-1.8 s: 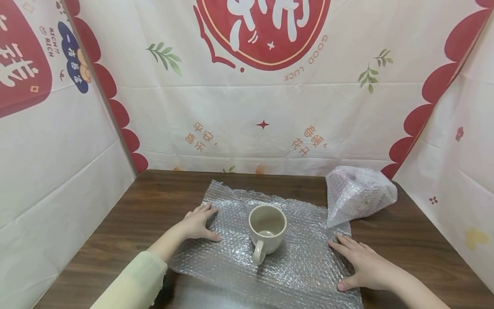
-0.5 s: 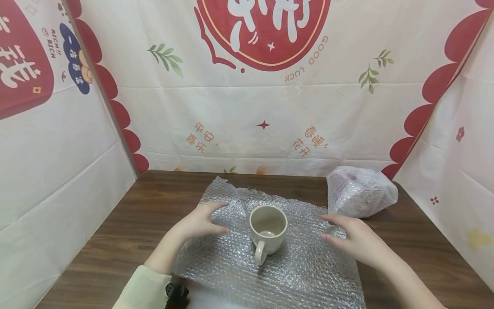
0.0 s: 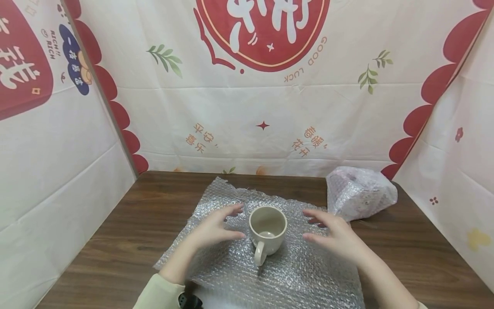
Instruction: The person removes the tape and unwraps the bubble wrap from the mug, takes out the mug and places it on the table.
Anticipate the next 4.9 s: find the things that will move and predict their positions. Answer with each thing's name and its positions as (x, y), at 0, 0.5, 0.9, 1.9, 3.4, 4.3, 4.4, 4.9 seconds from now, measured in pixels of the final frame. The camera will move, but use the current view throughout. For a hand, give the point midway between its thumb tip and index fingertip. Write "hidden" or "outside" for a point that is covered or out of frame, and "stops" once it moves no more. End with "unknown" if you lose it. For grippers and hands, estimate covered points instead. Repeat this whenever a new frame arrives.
beige ceramic mug: (268, 231) (268, 231) (268, 231) (267, 231) (252, 225) (203, 215) (196, 214) (175, 208)
left hand: (252, 220) (259, 221) (263, 224) (267, 227) (250, 221) (201, 213) (194, 211) (174, 207)
right hand: (310, 223) (297, 225) (291, 226) (288, 227) (273, 220) (223, 207) (216, 205) (198, 201)

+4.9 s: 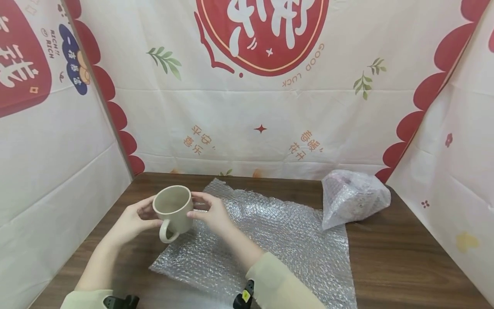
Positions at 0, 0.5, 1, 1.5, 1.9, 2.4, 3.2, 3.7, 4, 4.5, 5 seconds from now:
beige ceramic mug: (174, 210) (160, 208) (158, 210) (160, 214) stops
left hand: (172, 209) (158, 207) (156, 209) (157, 212) (156, 213) (156, 212) (150, 204) (151, 192) (167, 190) (203, 192) (237, 188)
right hand: (196, 203) (184, 202) (183, 208) (184, 215) (185, 218) (186, 219) (206, 212) (225, 205) (236, 205) (264, 202) (288, 196)

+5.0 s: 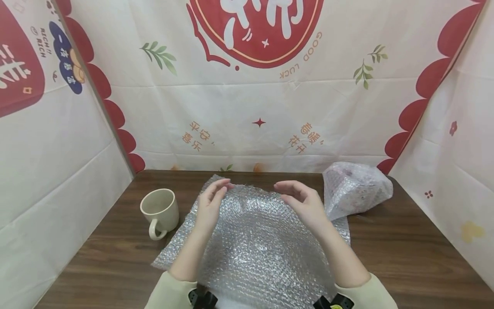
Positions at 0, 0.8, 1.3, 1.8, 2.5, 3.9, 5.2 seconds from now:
bubble-wrapped red mug: (356, 188) (356, 188) (356, 188) (356, 188) (356, 188) (357, 186) (366, 170)
left hand: (236, 184) (281, 188) (296, 182) (311, 180) (327, 185) (346, 188) (361, 170)
right hand: (287, 190) (345, 175) (376, 173) (393, 174) (397, 182) (384, 187) (393, 174)

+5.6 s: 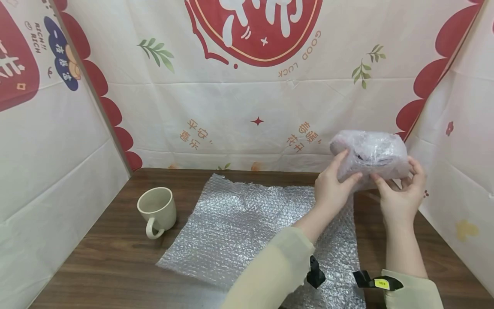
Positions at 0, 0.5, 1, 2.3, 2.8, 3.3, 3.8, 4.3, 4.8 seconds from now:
bubble-wrapped red mug: (368, 158) (360, 151) (344, 151) (276, 178) (267, 188) (261, 203) (265, 213) (269, 218) (271, 220)
left hand: (362, 160) (353, 153) (334, 153) (270, 182) (261, 192) (257, 207) (261, 217) (265, 222) (267, 220)
right hand: (396, 167) (390, 162) (376, 163) (308, 192) (299, 202) (288, 214) (291, 221) (296, 226) (301, 226)

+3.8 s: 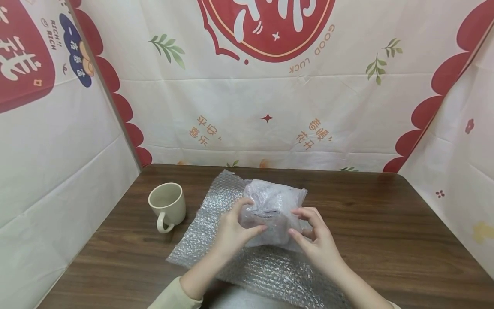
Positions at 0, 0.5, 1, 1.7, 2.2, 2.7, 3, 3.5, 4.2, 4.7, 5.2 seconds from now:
bubble-wrapped red mug: (272, 212) (277, 217) (279, 219) (281, 219) (279, 219) (277, 220) (275, 220) (273, 221) stops
left hand: (268, 216) (272, 221) (274, 219) (277, 217) (272, 211) (268, 203) (272, 199) (273, 201) (272, 204) stops
right hand: (298, 222) (303, 226) (309, 227) (311, 223) (308, 218) (299, 217) (283, 221) (277, 219) (280, 220) (281, 219) (284, 222)

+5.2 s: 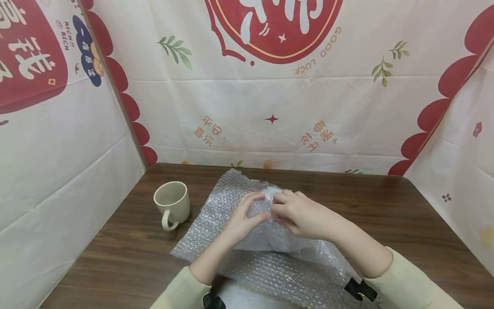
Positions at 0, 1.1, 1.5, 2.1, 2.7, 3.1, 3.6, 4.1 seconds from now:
bubble-wrapped red mug: (274, 221) (280, 221) (280, 220) (282, 220) (284, 219) stops
right hand: (287, 221) (296, 208) (298, 201) (314, 199) (328, 196) (333, 198) (336, 208) (349, 217)

